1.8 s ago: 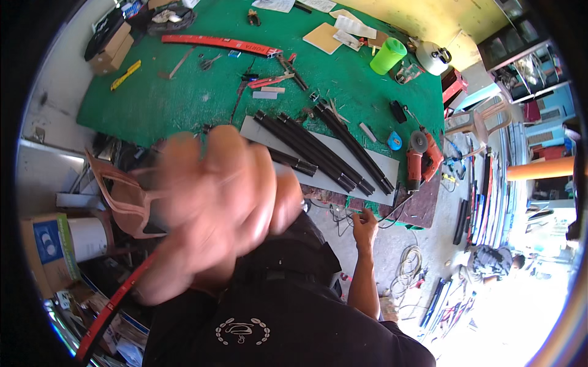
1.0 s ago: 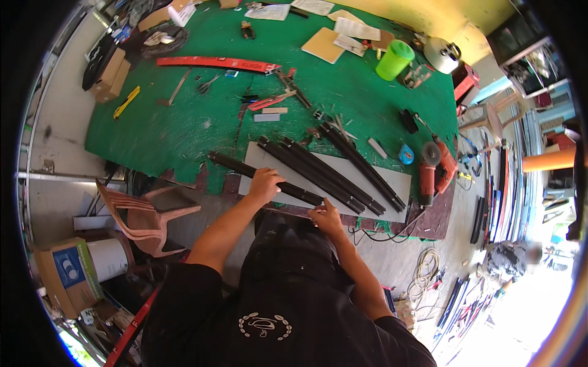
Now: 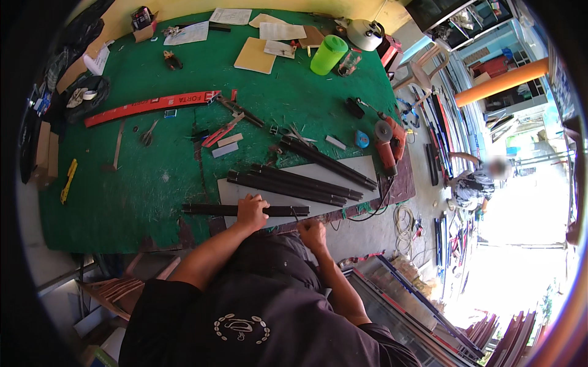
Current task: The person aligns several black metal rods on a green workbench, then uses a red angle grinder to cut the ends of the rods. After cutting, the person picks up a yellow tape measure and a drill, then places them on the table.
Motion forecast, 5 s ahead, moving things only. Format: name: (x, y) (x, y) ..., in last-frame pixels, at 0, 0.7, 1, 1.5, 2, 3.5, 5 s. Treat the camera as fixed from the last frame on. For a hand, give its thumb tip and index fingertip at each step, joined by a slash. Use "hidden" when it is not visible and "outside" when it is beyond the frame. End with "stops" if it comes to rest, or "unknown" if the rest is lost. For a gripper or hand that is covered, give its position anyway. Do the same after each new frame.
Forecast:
black metal rod: (245, 210) (244, 212) (242, 212) (244, 212) (245, 211) (263, 210) (263, 210)
thin metal file: (300, 220) (274, 213) (269, 213) hidden hidden hidden hidden
left hand: (267, 217)/(267, 207) (264, 217)/(265, 207) (263, 216)/(263, 206) (265, 217)/(265, 206) (265, 216)/(265, 205) (288, 197)/(289, 188) (287, 196)/(288, 186)
right hand: (298, 224)/(301, 224) (275, 210)/(272, 215) (270, 214)/(270, 220) (301, 211)/(304, 210) (283, 199)/(285, 199) (297, 198)/(298, 198) (318, 209)/(317, 213)

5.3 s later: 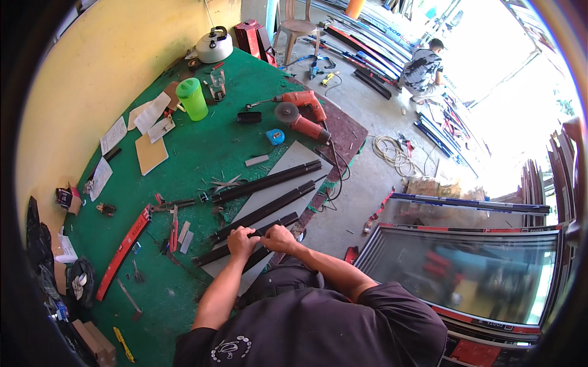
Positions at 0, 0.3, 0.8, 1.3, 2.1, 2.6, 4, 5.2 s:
black metal rod: (246, 240) (248, 240) (270, 216) stops
thin metal file: hidden (327, 199) (317, 183) (317, 183) (321, 181) (316, 184) (321, 180) hidden
left hand: (259, 238)/(254, 231) (262, 232)/(257, 223) (278, 212)/(274, 204) (273, 216)/(268, 209) (274, 213)/(269, 208) (276, 214)/(271, 207) (281, 199)/(275, 188) (277, 188)/(275, 180)
right hand: (266, 237)/(272, 238) (323, 203)/(332, 196) (307, 190)/(311, 190) (295, 186)/(299, 188) (304, 197)/(306, 192) (311, 196)/(312, 198) (327, 181)/(332, 177) (318, 171)/(321, 171)

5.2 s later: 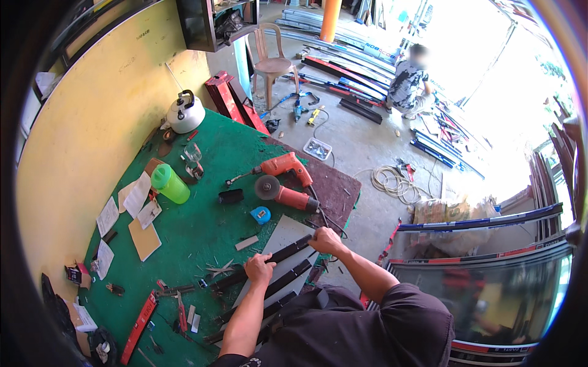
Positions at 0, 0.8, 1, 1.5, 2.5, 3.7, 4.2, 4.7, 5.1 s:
black metal rod: (264, 262) (265, 263) (264, 263) (263, 263) (264, 263) (260, 266) (258, 267) (250, 284) (246, 289)
thin metal file: hidden hidden hidden (293, 251) hidden hidden hidden (321, 268) (311, 256)
left hand: (274, 263)/(270, 255) (272, 264)/(268, 255) (273, 264)/(269, 255) (274, 264)/(270, 255) (271, 264)/(267, 256) (275, 264)/(270, 255) (276, 262)/(270, 254) (267, 280)/(262, 273) (254, 296)/(234, 292)
right hand: (312, 240)/(316, 237) (305, 239)/(307, 238) (308, 240)/(312, 240) (290, 256)/(296, 258) (308, 241)/(308, 241) (307, 248)/(303, 246) (307, 243)/(305, 243) (290, 264)/(283, 251) (291, 283)/(264, 265)

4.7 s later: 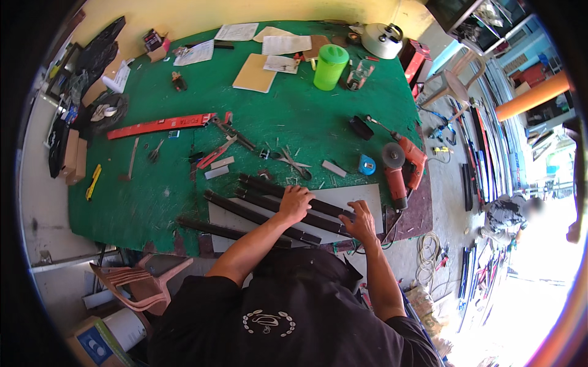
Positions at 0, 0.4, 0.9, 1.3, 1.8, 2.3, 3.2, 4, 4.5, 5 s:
black metal rod: (231, 233) (231, 233) (233, 233) (243, 224) (248, 210) (258, 174) (250, 185) stops
black metal rod: (261, 219) (261, 219) (261, 219) (268, 215) (266, 206) (263, 182) (248, 198) stops
black metal rod: (294, 213) (289, 207) (293, 199) (296, 192) (325, 181) (334, 203) (300, 201) (293, 209) stops
black metal rod: (299, 196) (293, 197) (293, 195) (296, 187) (332, 176) (340, 213) (305, 212) (279, 230) stops
thin metal file: (356, 248) (361, 233) (363, 234) hidden hidden hidden (361, 231) stops
left hand: (310, 208)/(313, 199) (290, 208)/(282, 188) (225, 215)/(209, 233) (241, 207)/(227, 223) (257, 195)/(228, 207) (260, 186)/(269, 157) (295, 222)/(308, 204) (307, 235)/(313, 220) stops
right hand: (341, 219)/(348, 205) (321, 230)/(323, 197) (318, 222)/(320, 197) (323, 220)/(330, 197) (333, 217)/(353, 201) (322, 204)/(327, 215) (335, 228)/(336, 228) (336, 228)/(338, 227) (329, 223)/(332, 222) (320, 229)/(321, 228)

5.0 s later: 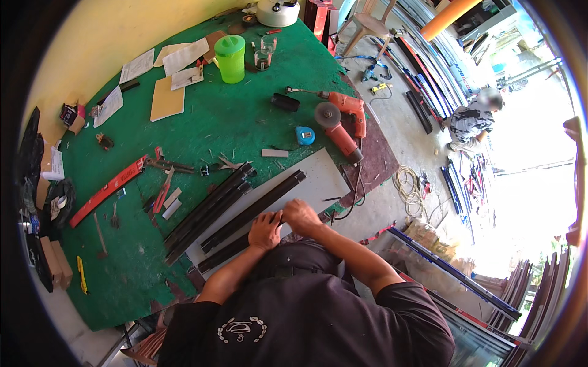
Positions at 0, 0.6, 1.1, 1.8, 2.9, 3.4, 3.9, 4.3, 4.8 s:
left hand: (280, 227)/(280, 211) (280, 226)/(280, 211) (279, 226)/(279, 210) (275, 225)/(276, 210) (270, 214)/(269, 199) stops
right hand: (289, 216)/(289, 214) (302, 208)/(303, 203) (279, 217)/(287, 220) (295, 214)/(297, 215) (299, 188)/(300, 187) (295, 185)/(298, 184) (291, 193)/(290, 192) (286, 198)/(286, 198) (302, 189)/(303, 182)

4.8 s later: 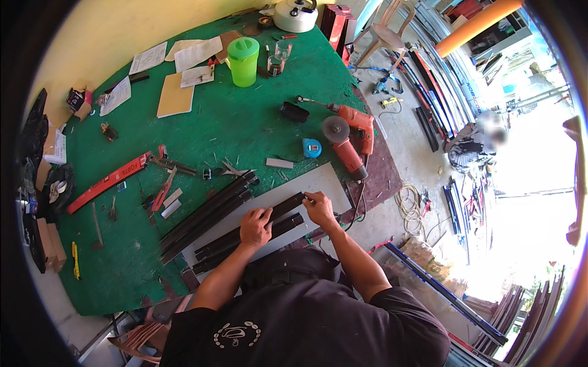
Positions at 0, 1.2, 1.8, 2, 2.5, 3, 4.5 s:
black metal rod: (209, 224) (209, 224) (209, 225) (226, 223) (235, 220) (241, 217) (241, 215)
left hand: (270, 224)/(271, 209) (269, 223)/(270, 208) (238, 216)/(234, 203) (260, 215)/(257, 203) (274, 213)/(271, 200) stops
right hand: (303, 201)/(305, 193) (289, 203)/(296, 208) (308, 222)/(312, 212) (293, 208)/(296, 195) (289, 210)/(293, 206) (285, 200)/(288, 204) (284, 202)/(287, 197)

